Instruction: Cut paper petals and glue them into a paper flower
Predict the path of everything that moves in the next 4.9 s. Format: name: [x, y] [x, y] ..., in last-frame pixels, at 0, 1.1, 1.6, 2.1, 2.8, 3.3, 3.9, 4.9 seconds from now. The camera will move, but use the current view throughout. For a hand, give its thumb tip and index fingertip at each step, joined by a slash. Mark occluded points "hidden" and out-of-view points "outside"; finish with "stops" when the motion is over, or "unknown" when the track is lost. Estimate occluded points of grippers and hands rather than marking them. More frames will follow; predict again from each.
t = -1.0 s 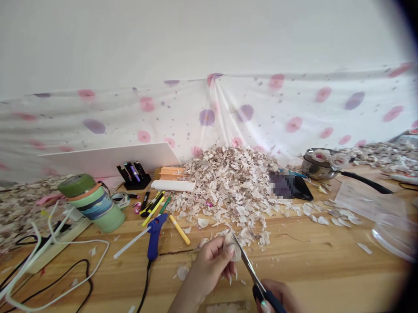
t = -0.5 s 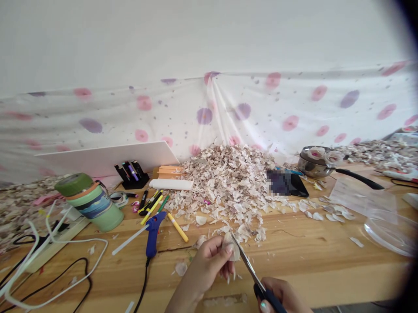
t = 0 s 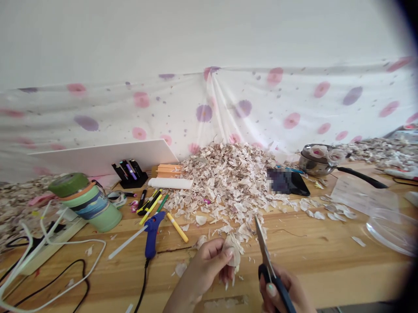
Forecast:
dark blue-handled scissors: [267, 259] [288, 230] [281, 224] stops
large whitish paper petal: [233, 250] [198, 229] [198, 230] [202, 231] [201, 229] [221, 243] [232, 255] [229, 256]
small whitish paper scrap: hidden hidden hidden [277, 244] [247, 245] [271, 240] [231, 246] [230, 244]
left hand: [236, 248]/[231, 265] [200, 229]/[201, 240] [201, 229]/[202, 243] [204, 231]/[205, 242] [203, 229]/[203, 242] [222, 239]/[222, 255] [232, 249]/[231, 266] [229, 247]/[230, 263]
right hand: [265, 282]/[262, 290] [294, 244]/[292, 241] [255, 276]/[259, 280] [277, 239]/[275, 236] [249, 240]/[250, 245] [266, 236]/[261, 230] [236, 245]/[230, 245] [235, 244]/[231, 249]

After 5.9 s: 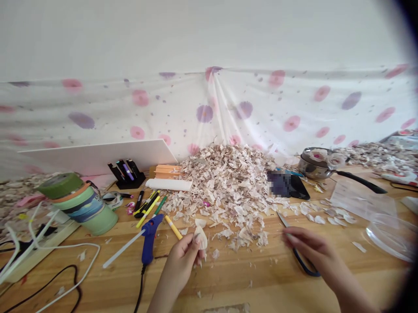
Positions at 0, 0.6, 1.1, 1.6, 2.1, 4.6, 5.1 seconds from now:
large whitish paper petal: [201, 238] [222, 244] [208, 234] [179, 240] [172, 240] [231, 257] [231, 257]
translucent white paper petal: [179, 275] [179, 275] [179, 275] [179, 275] [179, 275] [197, 300] [219, 269]
left hand: [204, 235]/[203, 249] [219, 248]/[222, 237] [207, 233]/[207, 228] [181, 236]/[176, 230] [177, 237]/[175, 231] [196, 287]/[205, 275] [212, 271]/[219, 266]
right hand: [291, 236]/[285, 234] [269, 236]/[264, 234] [267, 233]/[261, 226] [231, 269]/[224, 282] [221, 251]/[218, 260] [218, 289]/[213, 281] [222, 267]/[224, 276]

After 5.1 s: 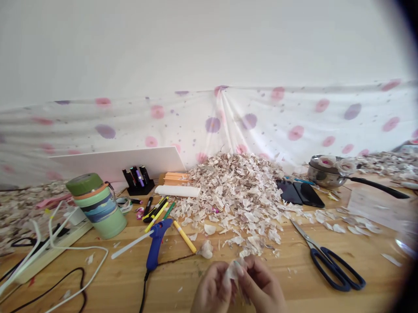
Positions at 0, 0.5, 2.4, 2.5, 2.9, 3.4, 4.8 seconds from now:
dark blue-handled scissors: [312, 245] [312, 245] hidden hidden [288, 251] [283, 254] [279, 249]
translucent white paper petal: [235, 269] [236, 271] [224, 248] [224, 249] [243, 259] [246, 260] [252, 256]
left hand: [227, 270]/[233, 271] [233, 270]/[240, 278] [226, 246]/[228, 266] [230, 248]/[229, 268] [246, 258]/[248, 278] [250, 262]/[255, 275] [250, 260]/[250, 258]

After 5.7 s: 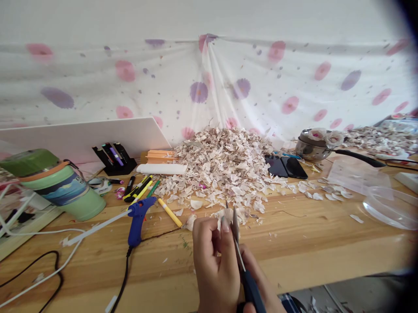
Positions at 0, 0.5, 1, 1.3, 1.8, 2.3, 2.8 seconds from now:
dark blue-handled scissors: [238, 250] [273, 238] [288, 227] [270, 229] [274, 229] [275, 225] [277, 220]
translucent white paper petal: [225, 219] [220, 223] [238, 231] [241, 246] [239, 242] [240, 242] [238, 236]
left hand: [225, 226]/[227, 232] [223, 225]/[227, 238] [241, 242]/[248, 251] [244, 245]/[245, 242] [242, 238]/[234, 238] [242, 239]/[235, 239] [238, 236]/[230, 234]
right hand: [251, 312]/[238, 258] [248, 272]/[242, 249] [245, 236]/[254, 229] [242, 246]/[253, 238] [241, 242]/[251, 232] [243, 243]/[251, 235] [246, 239]/[251, 232]

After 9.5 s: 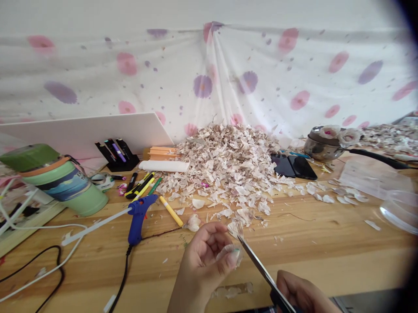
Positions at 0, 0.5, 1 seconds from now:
dark blue-handled scissors: hidden [333, 243] [299, 262]
translucent white paper petal: [231, 254] [240, 251] [255, 272]
left hand: [241, 251]/[228, 230] [247, 253]/[235, 235] [263, 275]/[253, 244]

